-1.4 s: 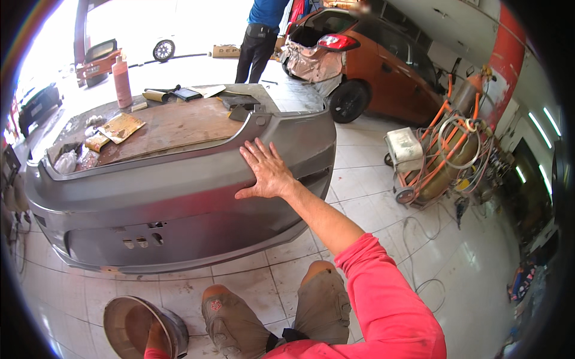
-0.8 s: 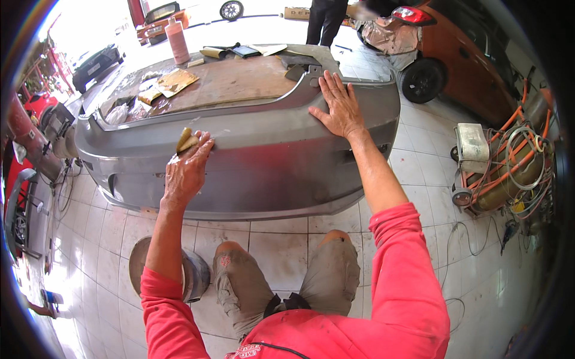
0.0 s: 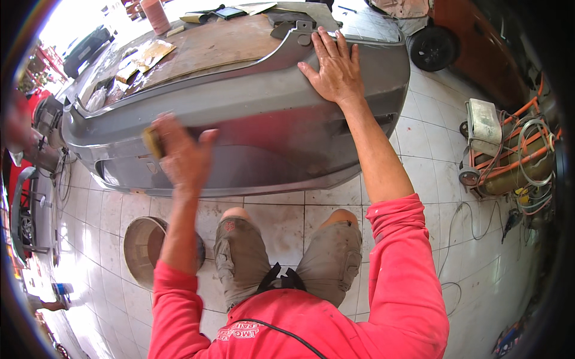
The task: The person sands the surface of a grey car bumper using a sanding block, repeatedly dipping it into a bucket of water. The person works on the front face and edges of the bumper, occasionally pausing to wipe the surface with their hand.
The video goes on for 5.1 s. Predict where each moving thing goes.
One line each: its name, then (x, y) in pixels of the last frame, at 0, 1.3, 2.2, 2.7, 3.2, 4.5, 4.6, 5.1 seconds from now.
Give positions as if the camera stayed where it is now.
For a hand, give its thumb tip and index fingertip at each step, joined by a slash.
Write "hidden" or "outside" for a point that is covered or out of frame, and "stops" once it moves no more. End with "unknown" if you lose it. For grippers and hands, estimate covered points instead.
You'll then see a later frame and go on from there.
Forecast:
yellow and black sanding block: (155, 141) (271, 108) (175, 151) (153, 158) (138, 161) (276, 100) (192, 113) (252, 85)
left hand: (224, 131)/(187, 108) (295, 136)/(271, 95) (217, 132)/(175, 126) (194, 134)/(158, 134) (184, 134)/(144, 132) (302, 130)/(279, 89) (238, 131)/(214, 97) (279, 111)/(271, 82)
right hand: (302, 63)/(317, 33) (308, 62)/(316, 36) (321, 55)/(324, 30) (328, 54)/(331, 30) (325, 54)/(328, 30) (315, 55)/(320, 30) (319, 56)/(325, 31) (342, 48)/(344, 38)

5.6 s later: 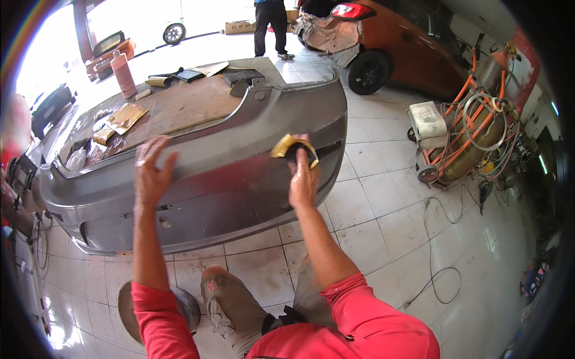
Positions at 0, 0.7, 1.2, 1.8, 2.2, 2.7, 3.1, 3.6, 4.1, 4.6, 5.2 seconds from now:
yellow and black sanding block: (296, 150) (266, 142) (272, 142) (269, 107) (287, 138) (301, 134) (262, 146) (276, 141) (288, 139) (269, 117) (286, 125)
left hand: (183, 159)/(176, 142) (159, 151)/(144, 139) (159, 152)/(144, 141) (159, 152)/(144, 140) (158, 152)/(144, 140) (127, 161)/(117, 149) (126, 162)/(114, 151) (126, 159)/(116, 149) (126, 158)/(116, 148) (126, 158)/(117, 147) (131, 158)/(119, 148)
right hand: (302, 149)/(297, 140) (272, 151)/(274, 128) (271, 156)/(270, 137) (270, 111)/(266, 103) (281, 121)/(273, 105) (271, 147)/(275, 127) (245, 166)/(246, 143) (253, 162)/(257, 138) (262, 158)/(265, 136) (248, 136)/(246, 123) (269, 144)/(269, 126)

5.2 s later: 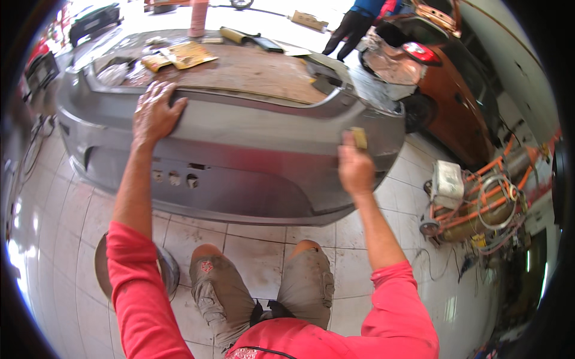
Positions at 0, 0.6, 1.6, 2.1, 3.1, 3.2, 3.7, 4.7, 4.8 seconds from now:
yellow and black sanding block: (358, 139) (374, 156) (329, 124) (343, 125) (349, 131) (345, 128) (353, 132) (345, 126) (348, 122)
folded black sandpaper sheet with yellow backing: (267, 44) (267, 44) (267, 44) (267, 44) (282, 30) (286, 35) (336, 140) (340, 144) (343, 139)
left hand: (183, 99)/(172, 82) (183, 99)/(172, 84) (166, 97)/(158, 84) (264, 45)/(253, 35) (266, 37)/(267, 30) (261, 38)/(265, 29) (302, 166)/(313, 149) (366, 162)/(308, 137) (368, 160)/(311, 135)
right hand: (335, 149)/(341, 132) (343, 157)/(354, 141) (286, 142)/(307, 116) (314, 138)/(331, 115) (321, 145)/(336, 122) (317, 141)/(329, 119) (315, 149)/(328, 125) (312, 146)/(317, 120) (314, 145)/(318, 119)

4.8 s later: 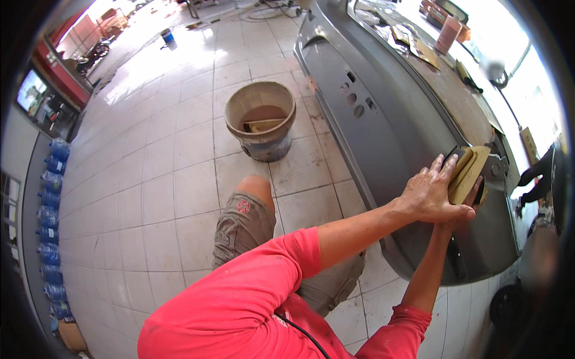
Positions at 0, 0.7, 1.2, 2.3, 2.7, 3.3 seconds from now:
yellow and black sanding block: (480, 192) (488, 198) (490, 200) (512, 208) (514, 211) (510, 209)
folded black sandpaper sheet with yellow backing: (464, 172) (263, 125) (257, 153) (260, 128) (257, 125) (253, 146)
left hand: (466, 215)/(448, 157) (263, 126)/(251, 125) (258, 157)/(252, 154) (251, 122)/(256, 127) (249, 113)/(243, 117) (248, 160)/(245, 162)
right hand: (445, 180)/(464, 167) (449, 188)/(486, 180) (448, 194)/(489, 183) (486, 194)/(516, 196) (488, 197)/(517, 199) (482, 193)/(508, 200)

